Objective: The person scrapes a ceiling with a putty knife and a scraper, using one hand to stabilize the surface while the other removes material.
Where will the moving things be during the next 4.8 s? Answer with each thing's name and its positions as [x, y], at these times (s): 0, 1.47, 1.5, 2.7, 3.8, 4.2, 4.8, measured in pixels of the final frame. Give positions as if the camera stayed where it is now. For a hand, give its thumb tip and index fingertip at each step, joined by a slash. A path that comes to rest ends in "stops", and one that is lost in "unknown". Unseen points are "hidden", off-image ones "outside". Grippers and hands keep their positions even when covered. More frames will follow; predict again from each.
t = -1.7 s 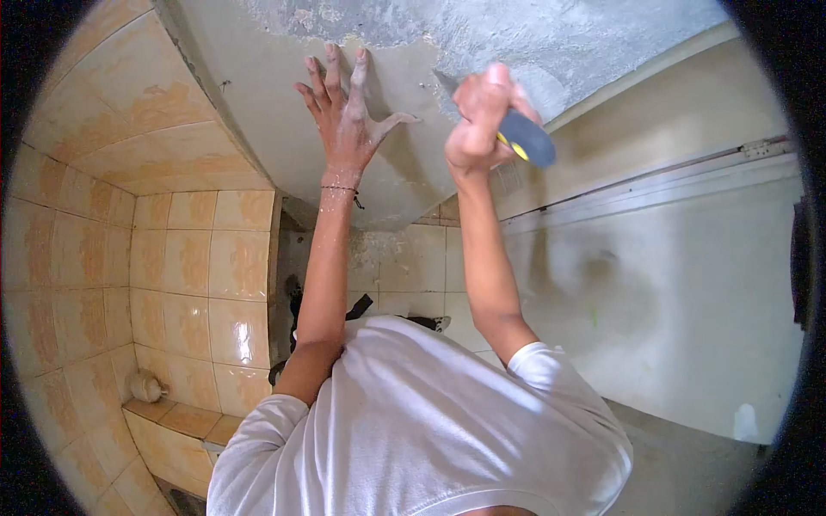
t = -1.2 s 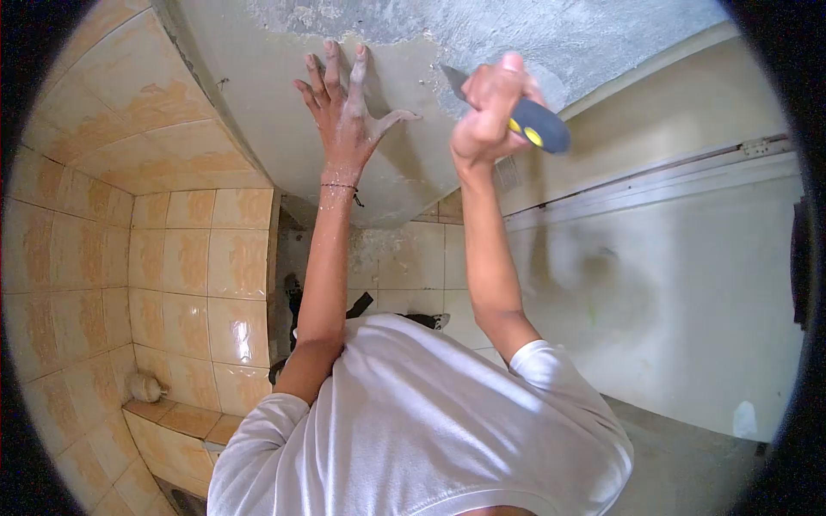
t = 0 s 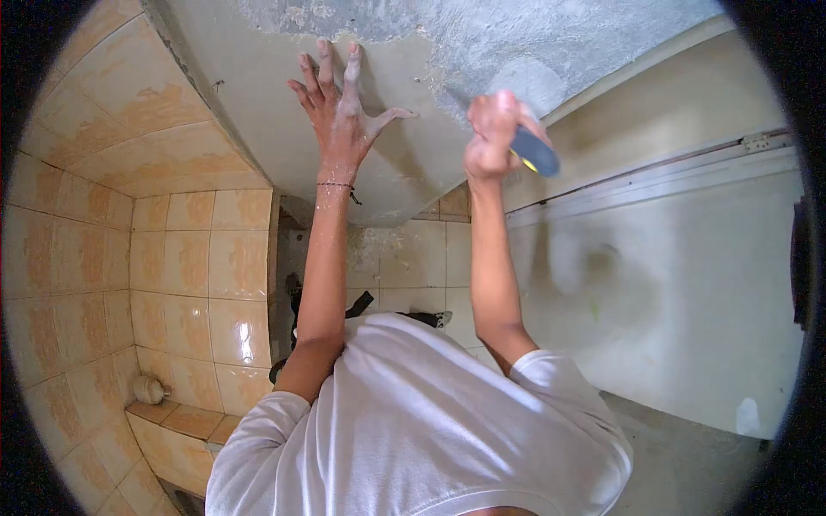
putty knife with gray and yellow handle: [501, 126] [437, 151] [435, 152] [455, 144] [471, 153] [476, 140] [480, 142]
right hand: [507, 97]/[496, 129] [447, 171]/[459, 157] [444, 171]/[453, 159] [450, 155]/[451, 152] [472, 160]/[471, 157] [475, 145]/[476, 145] [480, 148]/[480, 153]

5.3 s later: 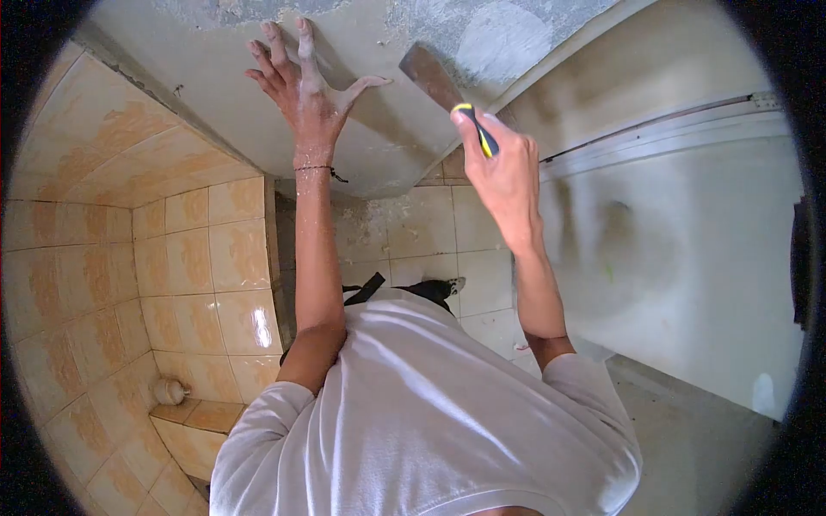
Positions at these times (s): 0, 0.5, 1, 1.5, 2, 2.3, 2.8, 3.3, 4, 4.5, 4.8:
putty knife with gray and yellow handle: [462, 110] [456, 103] [480, 116] [517, 84] [477, 61] [432, 92] [403, 110] [515, 99] [440, 73] [447, 90] [446, 68]
right hand: [455, 109]/[461, 107] [456, 112]/[459, 107] [487, 130]/[498, 114] [545, 39]/[539, 56] [440, 27]/[453, 43] [394, 43]/[412, 65] [367, 102]/[407, 126] [528, 81]/[505, 103] [415, 45]/[434, 75] [419, 42]/[436, 76] [426, 31]/[432, 69]

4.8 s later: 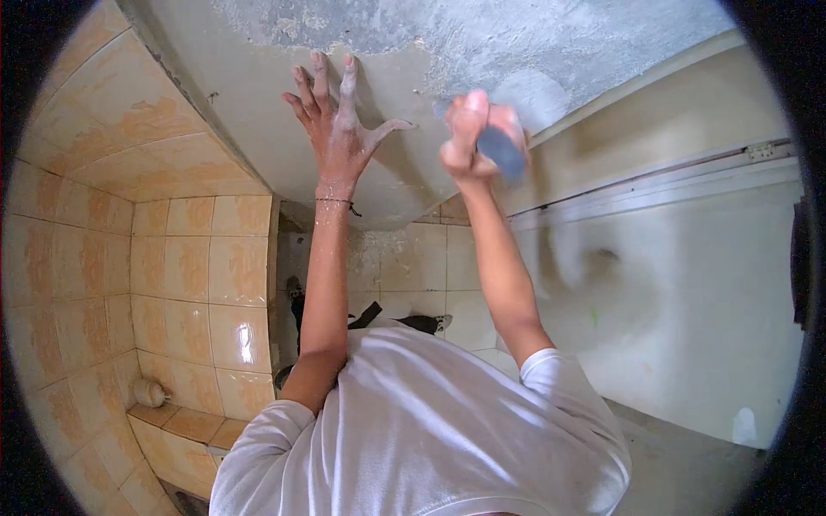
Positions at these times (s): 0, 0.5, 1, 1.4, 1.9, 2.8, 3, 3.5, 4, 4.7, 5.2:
putty knife with gray and yellow handle: [480, 132] [512, 158] [499, 146] [494, 136] [497, 152] [497, 155] [475, 152] [487, 124] [492, 131] [488, 150] [475, 134]
right hand: [470, 96]/[467, 130] [488, 123]/[485, 147] [492, 108]/[485, 129] [489, 105]/[481, 133] [495, 110]/[486, 145] [476, 105]/[462, 131] [457, 114]/[447, 136] [484, 87]/[485, 114] [466, 95]/[482, 118] [469, 117]/[461, 123] [459, 97]/[459, 131]

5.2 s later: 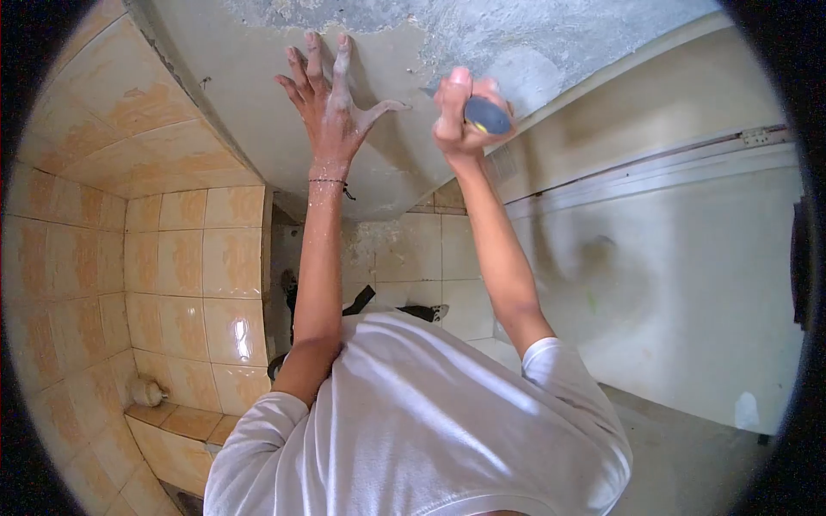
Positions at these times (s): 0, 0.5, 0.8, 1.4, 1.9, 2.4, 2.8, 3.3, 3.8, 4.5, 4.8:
putty knife with gray and yellow handle: [469, 107] [445, 148] [459, 138] [511, 108] [489, 86] [517, 104] [504, 84] [500, 149] [485, 219] [474, 143] [483, 125]
right hand: [452, 70]/[453, 105] [408, 128]/[430, 151] [426, 117]/[457, 151] [511, 72]/[518, 100] [481, 45]/[474, 77] [530, 71]/[512, 110] [497, 46]/[495, 77] [490, 98]/[496, 120] [522, 204]/[493, 209] [498, 170]/[462, 155] [474, 146]/[503, 104]

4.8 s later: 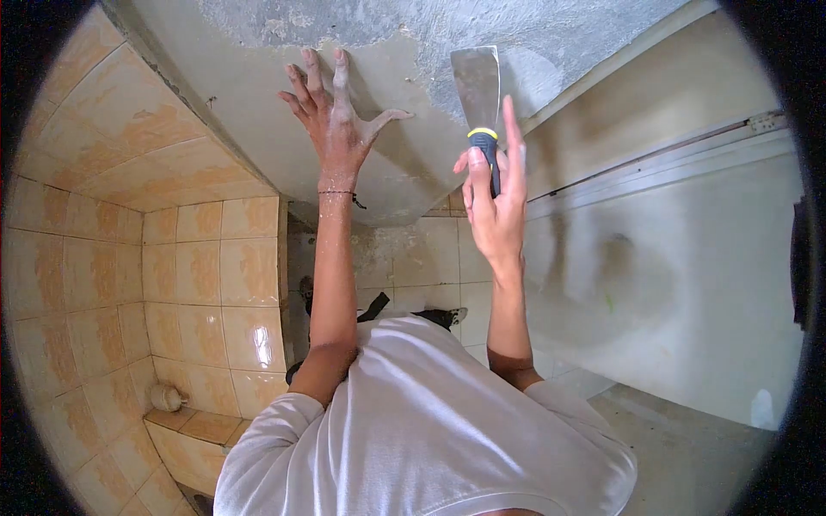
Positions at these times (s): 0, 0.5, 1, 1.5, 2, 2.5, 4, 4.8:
putty knife with gray and yellow handle: [481, 132] [464, 124] [464, 135] [441, 125] [436, 148] [419, 122] [431, 134] [407, 117]
right hand: [474, 153]/[501, 109] [458, 130]/[449, 99] [464, 145]/[453, 115] [442, 133]/[430, 112] [432, 156]/[420, 137] [420, 132]/[407, 113] [431, 149]/[416, 140] [403, 130]/[389, 121]

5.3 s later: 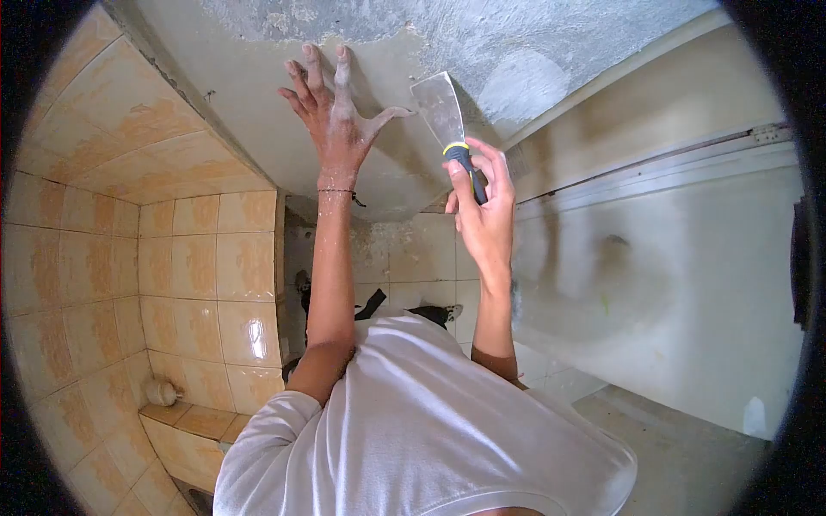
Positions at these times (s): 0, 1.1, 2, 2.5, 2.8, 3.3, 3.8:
putty knife with gray and yellow handle: [456, 147] [431, 134] [457, 180] [442, 126] [454, 123] [469, 144] [462, 133]
right hand: [455, 164]/[460, 150] [425, 149]/[443, 132] [453, 187]/[448, 193] [435, 131]/[438, 140] [447, 129]/[449, 136] [464, 150]/[468, 162] [456, 139]/[458, 147]

